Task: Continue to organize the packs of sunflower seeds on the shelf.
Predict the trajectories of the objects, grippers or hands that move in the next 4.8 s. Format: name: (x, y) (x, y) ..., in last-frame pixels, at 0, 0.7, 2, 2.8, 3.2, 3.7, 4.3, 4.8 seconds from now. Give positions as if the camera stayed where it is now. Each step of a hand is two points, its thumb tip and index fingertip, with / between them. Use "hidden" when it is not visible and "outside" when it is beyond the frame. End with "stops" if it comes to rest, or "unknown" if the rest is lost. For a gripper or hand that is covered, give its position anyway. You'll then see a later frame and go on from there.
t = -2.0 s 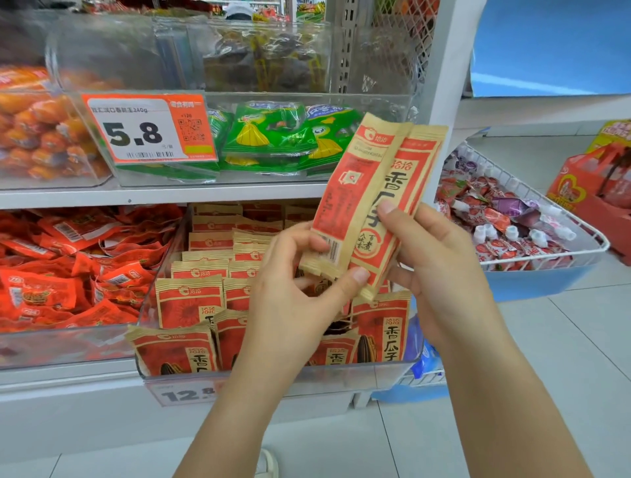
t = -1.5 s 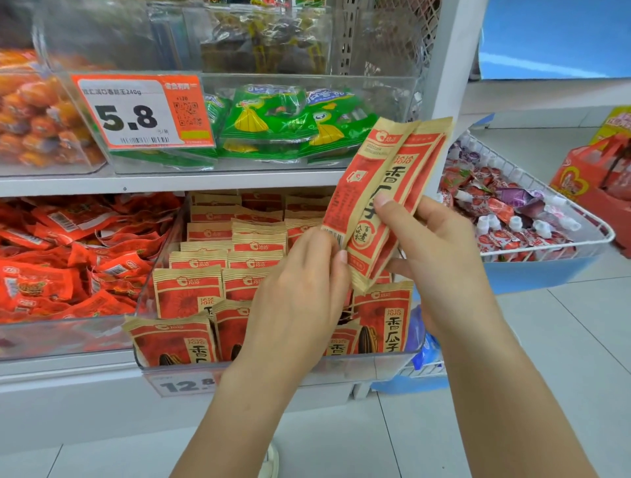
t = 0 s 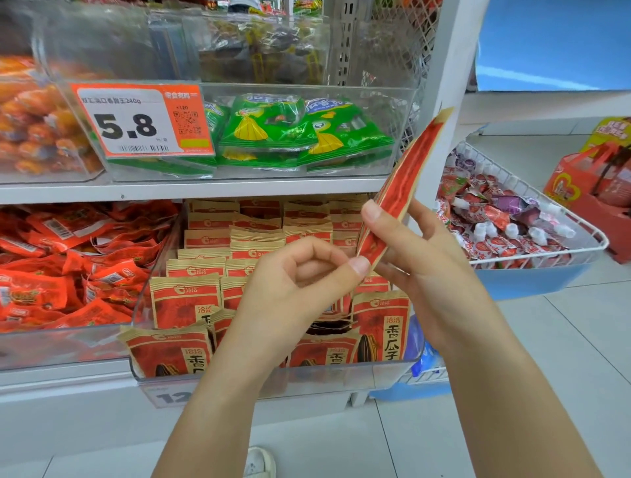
red and tan sunflower seed pack: (399, 194) (385, 203) (343, 285) (343, 225) (368, 213) (340, 229) (310, 281) (306, 272)
left hand: (365, 260)/(360, 264) (362, 270)/(362, 281) (284, 197)/(295, 201) (347, 253)/(350, 219) (336, 241)/(324, 209) (295, 270)/(273, 250) (294, 271)/(279, 264) (294, 272)/(278, 265)
right hand: (372, 212)/(377, 185) (394, 194)/(394, 174) (334, 279)/(308, 238) (361, 227)/(359, 203) (371, 225)/(373, 215) (361, 219)/(359, 208) (326, 258)/(328, 256) (325, 313)/(314, 285)

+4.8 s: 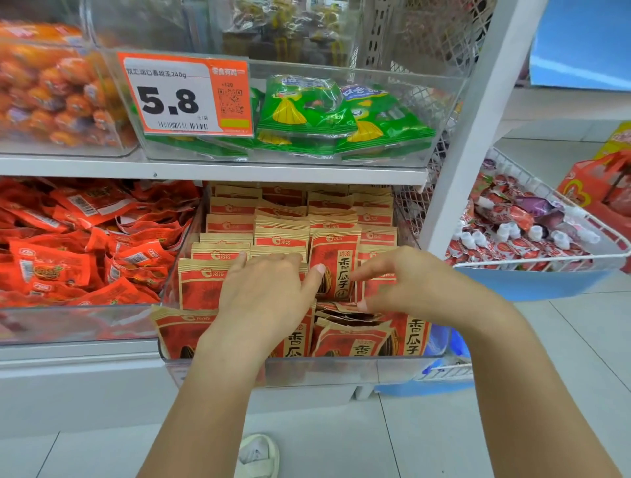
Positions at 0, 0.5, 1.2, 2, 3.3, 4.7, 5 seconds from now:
red and tan sunflower seed pack: hidden hidden (361, 236) (423, 270) (381, 228) (385, 195) (387, 199)
left hand: (324, 262)/(303, 254) (323, 260)/(303, 254) (324, 223)/(315, 211) (422, 265)/(420, 254) (345, 211)/(371, 211) (359, 275)/(350, 168) (361, 266)/(359, 178)
right hand: (354, 304)/(342, 276) (338, 278)/(336, 279) (383, 208)/(380, 212) (468, 198)/(471, 195) (376, 230)/(374, 210) (388, 220)/(379, 206) (392, 221)/(381, 203)

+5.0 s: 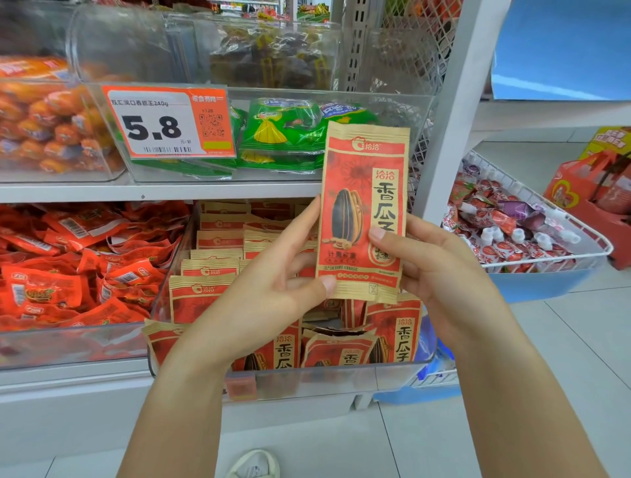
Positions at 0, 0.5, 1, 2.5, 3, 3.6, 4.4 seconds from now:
red and tan sunflower seed pack: (363, 212) (342, 257) (328, 262) (342, 268) (373, 281) (345, 171) (338, 161)
left hand: (340, 277)/(336, 193) (328, 253)/(333, 200) (300, 239)/(320, 205) (353, 215)/(357, 240) (406, 264)/(383, 230) (340, 244)/(334, 211) (331, 223)/(341, 228)
right hand: (369, 233)/(358, 216) (372, 216)/(384, 171) (379, 206)/(376, 179) (375, 192)/(359, 195) (414, 170)/(380, 202) (367, 217)/(364, 185) (359, 230)/(349, 208)

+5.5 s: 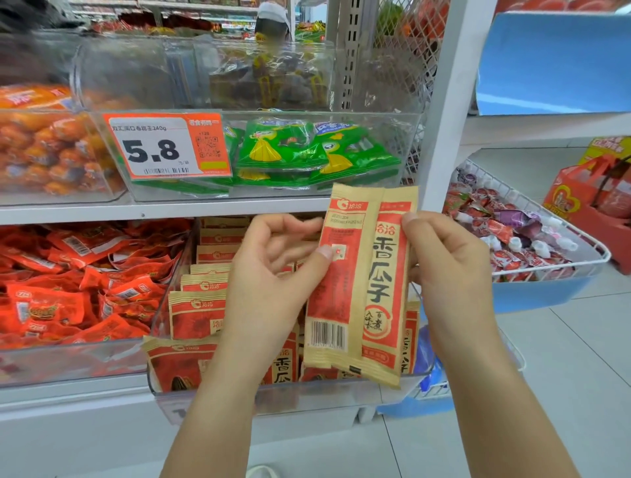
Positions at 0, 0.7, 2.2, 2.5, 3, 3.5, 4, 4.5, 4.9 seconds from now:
red and tan sunflower seed pack: (362, 281) (327, 298) (362, 212) (373, 209) (371, 205) (355, 197) (376, 215) (396, 206) (393, 210)
left hand: (336, 249)/(312, 233) (307, 224)/(307, 246) (321, 238)/(303, 243) (361, 263)/(334, 252) (336, 256)/(343, 263) (337, 256)/(342, 260) (345, 274)/(346, 286) (370, 285)/(360, 278) (351, 280)/(352, 283)
right hand: (403, 217)/(384, 236) (349, 234)/(321, 231) (354, 235)/(341, 224) (365, 227)/(355, 216) (359, 229)/(348, 222) (326, 278)/(333, 228) (392, 213)/(347, 210) (400, 208)/(385, 197) (384, 199)/(386, 196)

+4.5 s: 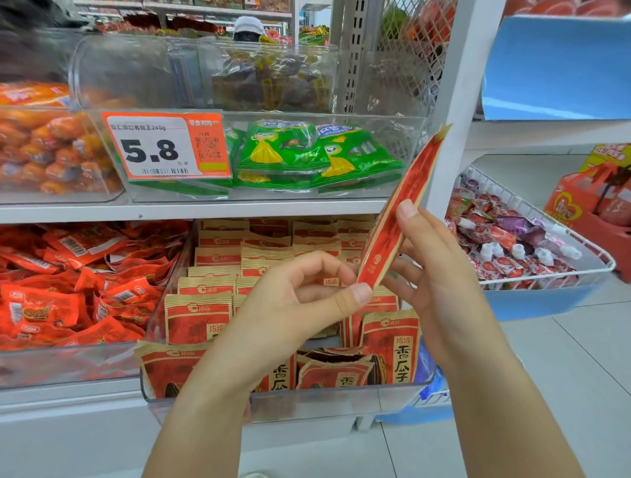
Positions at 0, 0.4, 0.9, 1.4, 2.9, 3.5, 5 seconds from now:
red and tan sunflower seed pack: (399, 212) (396, 216) (356, 261) (339, 293) (360, 237) (322, 296) (325, 327)
left hand: (371, 293)/(361, 285) (352, 287)/(352, 290) (321, 244)/(330, 237) (285, 226)/(296, 225) (338, 279)/(336, 242) (293, 293)/(265, 271) (305, 283)/(297, 278)
right hand: (403, 214)/(387, 202) (387, 204)/(388, 201) (350, 250)/(334, 229) (333, 296)/(315, 252) (369, 235)/(370, 212) (330, 282)/(332, 267) (335, 290)/(330, 292)

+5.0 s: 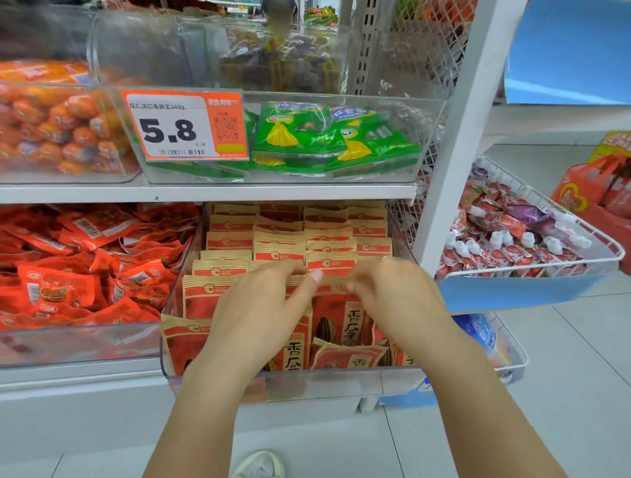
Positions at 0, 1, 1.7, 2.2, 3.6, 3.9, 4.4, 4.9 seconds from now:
red and tan sunflower seed pack: (338, 313) (364, 228) (343, 222) (347, 220) (362, 271) (352, 274) (352, 275) (337, 217)
left hand: (321, 266)/(311, 262) (347, 250)/(360, 235) (319, 230)/(340, 231) (341, 256)/(348, 226) (369, 289)/(357, 233) (362, 269)/(357, 255) (371, 277)/(353, 269) (346, 256)/(320, 223)
right hand: (349, 274)/(343, 276) (402, 198)/(375, 198) (358, 239)/(350, 207) (354, 263)/(350, 213) (406, 224)/(379, 224) (377, 227)/(364, 232) (374, 213)/(363, 236) (344, 251)/(333, 216)

